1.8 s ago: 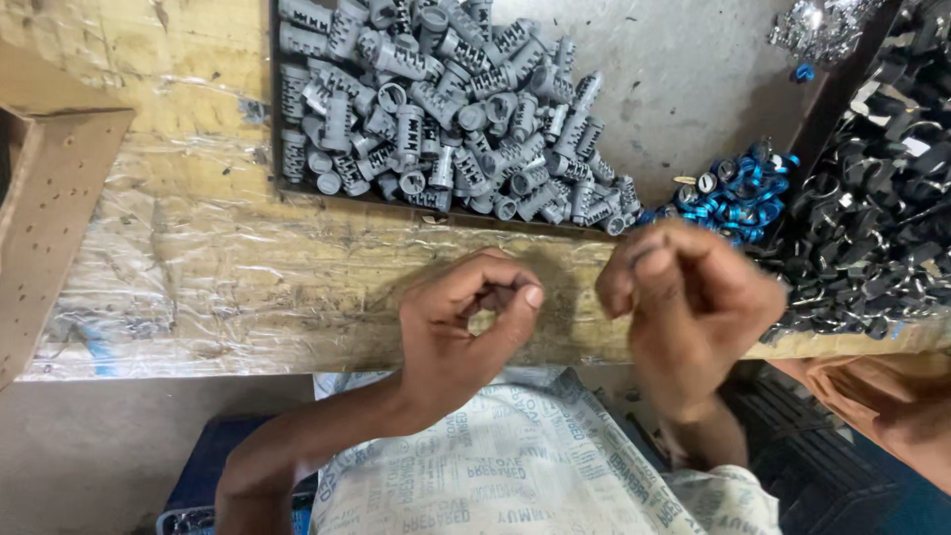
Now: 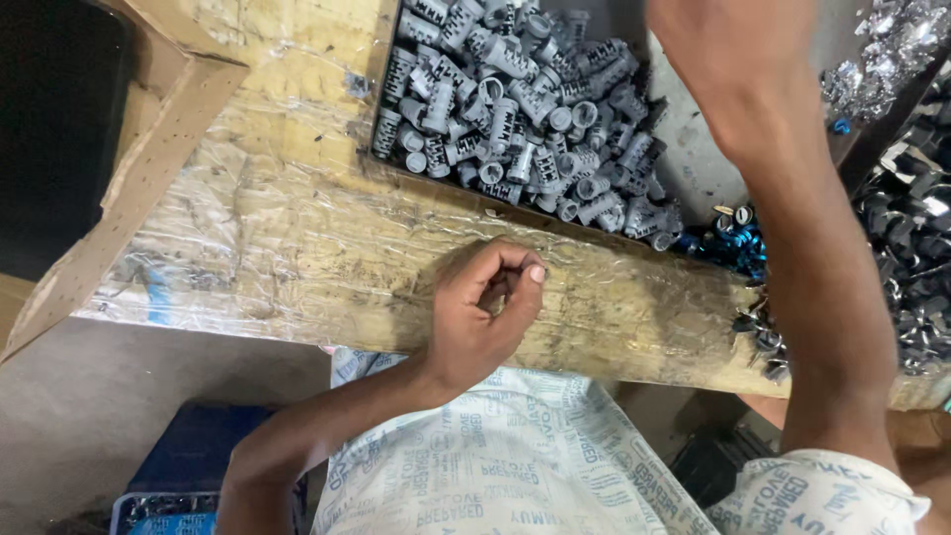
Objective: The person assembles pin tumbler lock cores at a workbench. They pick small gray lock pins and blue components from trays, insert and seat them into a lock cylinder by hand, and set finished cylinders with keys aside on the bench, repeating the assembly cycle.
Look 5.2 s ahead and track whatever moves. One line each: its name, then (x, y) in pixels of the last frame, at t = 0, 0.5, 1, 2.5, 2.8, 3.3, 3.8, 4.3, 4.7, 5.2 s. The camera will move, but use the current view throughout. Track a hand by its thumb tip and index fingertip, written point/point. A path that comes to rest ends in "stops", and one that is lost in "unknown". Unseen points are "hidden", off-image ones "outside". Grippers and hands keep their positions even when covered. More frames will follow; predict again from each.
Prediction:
gray slotted lock cylinder: (651, 242) (651, 242) (651, 242) (651, 242) (651, 242) (664, 304) (591, 323) (593, 330) (542, 312) (559, 312)
left hand: (545, 273)/(543, 277) (556, 280)/(548, 284) (539, 271)/(538, 277) (579, 325)/(586, 326) (583, 308)/(587, 310) (596, 301)/(597, 322) (585, 310)/(585, 320) (595, 334)/(601, 318) (550, 308)/(555, 301) (557, 308)/(563, 301)

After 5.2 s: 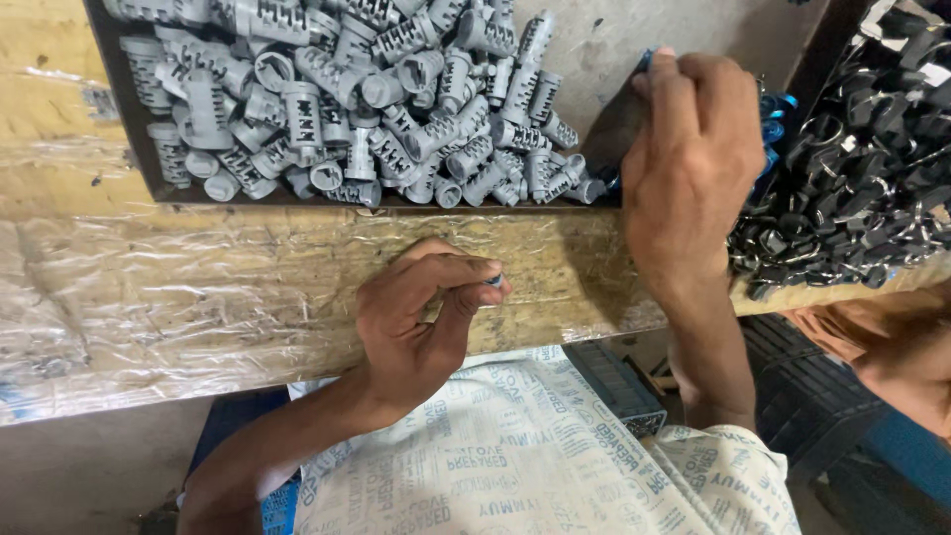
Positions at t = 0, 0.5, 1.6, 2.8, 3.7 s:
gray slotted lock cylinder: (495, 281) (474, 276) (529, 309) (518, 311) (490, 311)
blue lock cap: (646, 59) (657, 61) (546, 298) (544, 316) (506, 316)
pair of black-headed keys on a ring: hidden hidden (722, 260) (715, 266) (555, 305)
left hand: (487, 280)/(491, 272) (475, 275)/(476, 261) (523, 312)/(523, 304) (528, 309)/(535, 300) (504, 314)/(506, 299)
right hand: (651, 64)/(658, 47) (648, 74)/(662, 88) (555, 290)/(562, 278) (684, 256)/(732, 257) (543, 319)/(567, 323)

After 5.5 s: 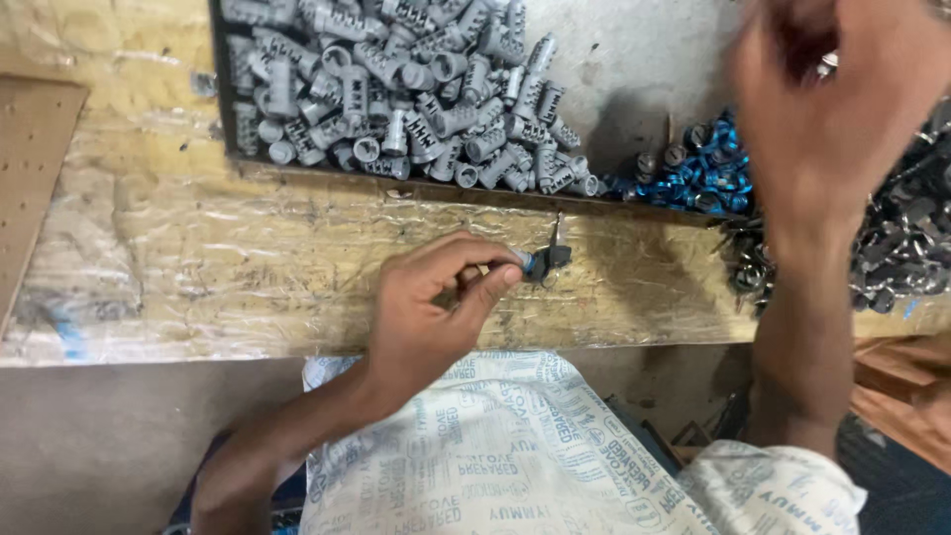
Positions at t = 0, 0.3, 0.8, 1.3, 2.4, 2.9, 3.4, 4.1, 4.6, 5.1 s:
left hand: (519, 270)/(521, 260) (519, 301)/(536, 295) (497, 274)/(494, 270) (478, 270)/(485, 273) (492, 262)/(494, 265) (506, 266)/(504, 268) (490, 260)/(492, 261) (500, 271)/(517, 269) (504, 282)/(513, 275) (508, 280)/(514, 280)
right hand: (756, 3)/(754, 13) (554, 313)/(545, 304) outside/(664, 10) (604, 7)/(600, 27) (596, 67)/(591, 56) unknown

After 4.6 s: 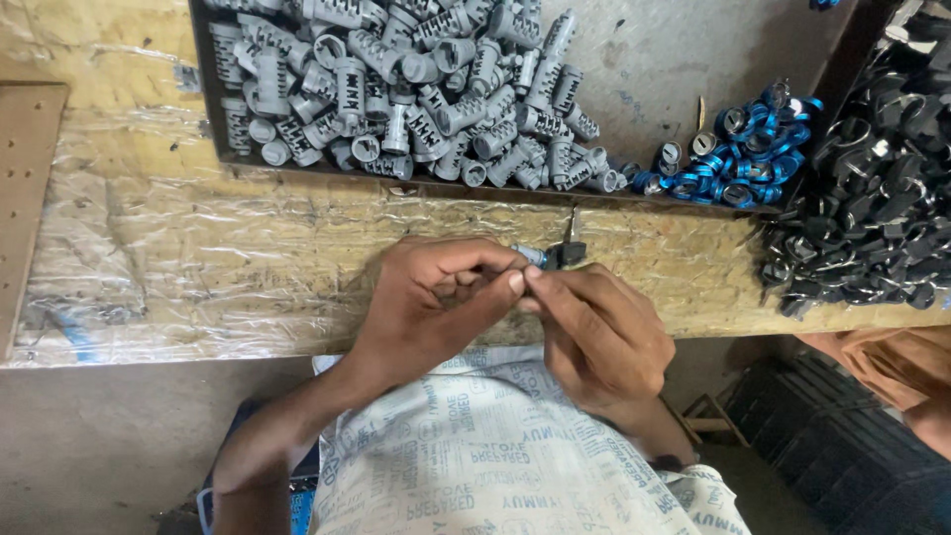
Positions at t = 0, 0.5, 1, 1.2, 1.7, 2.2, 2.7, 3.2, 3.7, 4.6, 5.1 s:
gray slotted lock cylinder: (605, 180) (604, 183) (624, 226) (586, 297) (567, 291) (562, 288) (548, 294) (539, 302) (540, 311) (511, 266) (506, 270)
blue lock cap: hidden hidden hidden hidden hidden hidden hidden hidden hidden (661, 75) (635, 86)
left hand: (517, 278)/(526, 270) (520, 274)/(527, 273) (520, 263)/(536, 284) (540, 291)/(552, 311) (538, 285)/(543, 295) (534, 278)/(542, 283) (534, 287)/(526, 296) (520, 299)/(510, 310) (537, 318)/(532, 287) (511, 271)/(515, 257) (504, 266)/(510, 253)
right hand: (541, 292)/(540, 271) (621, 187)/(649, 154) (629, 231)/(649, 205) (591, 290)/(602, 278) (555, 295)/(575, 259) (554, 286)/(577, 275) (545, 296)/(563, 293) (540, 299)/(556, 304) (516, 302)/(530, 303) (662, 89)/(680, 87) (649, 114)/(654, 96)

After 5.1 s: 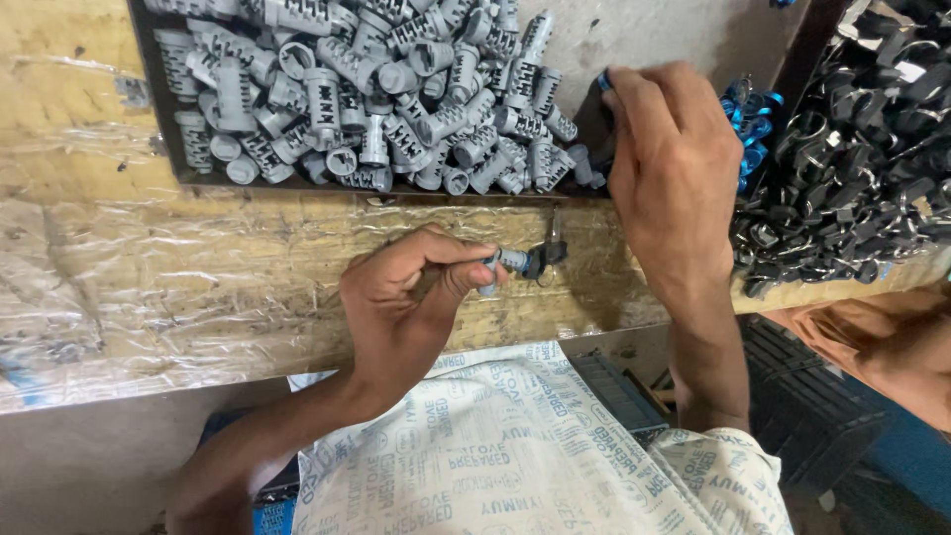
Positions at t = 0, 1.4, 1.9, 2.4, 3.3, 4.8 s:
gray slotted lock cylinder: (513, 260) (513, 260) (513, 260) (489, 267) (498, 367) hidden
blue lock cap: (528, 263) (528, 263) (528, 263) (502, 267) (516, 360) hidden
pair of black-headed keys on a ring: (548, 254) (548, 254) (548, 254) (512, 261) (522, 340) hidden
gray slotted lock cylinder: (489, 273) (510, 343) (524, 328) (446, 284) (469, 293) hidden
blue lock cap: (605, 82) (516, 341) (525, 325) (457, 283) (477, 293) hidden
left hand: (484, 267)/(489, 254) (507, 331)/(505, 329) (536, 329)/(552, 318) (460, 280)/(461, 263) (461, 304)/(476, 285) (481, 238)/(485, 254)
right hand: (619, 109)/(624, 92) (510, 347)/(532, 324) (503, 339)/(526, 334) (487, 275)/(507, 237) (528, 315)/(534, 318) outside

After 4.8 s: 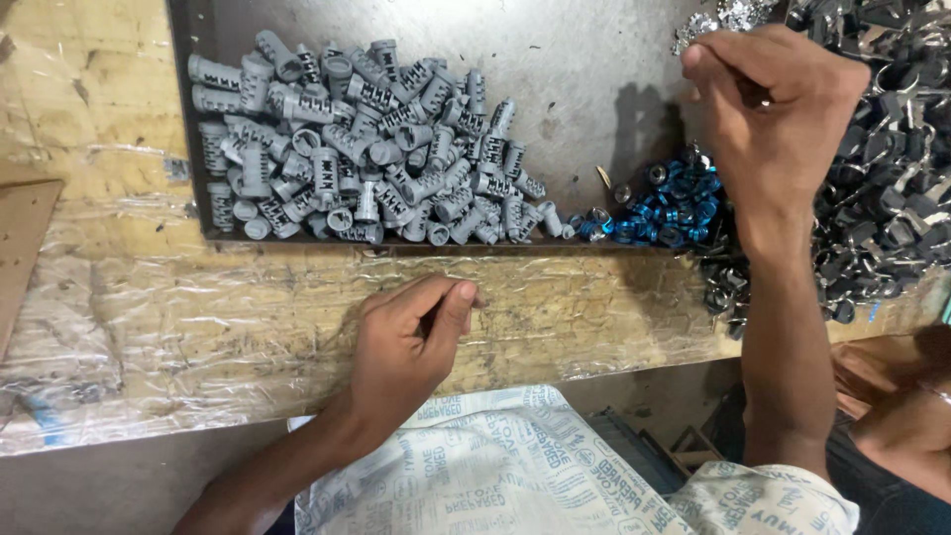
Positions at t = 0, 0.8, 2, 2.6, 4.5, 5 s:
left hand: (470, 289)/(475, 304) (445, 281)/(454, 303) (462, 298)/(458, 293) (448, 305)/(447, 309) (468, 290)/(463, 293) (479, 292)/(473, 296)
right hand: (698, 61)/(702, 46) (556, 179)/(543, 164) unknown

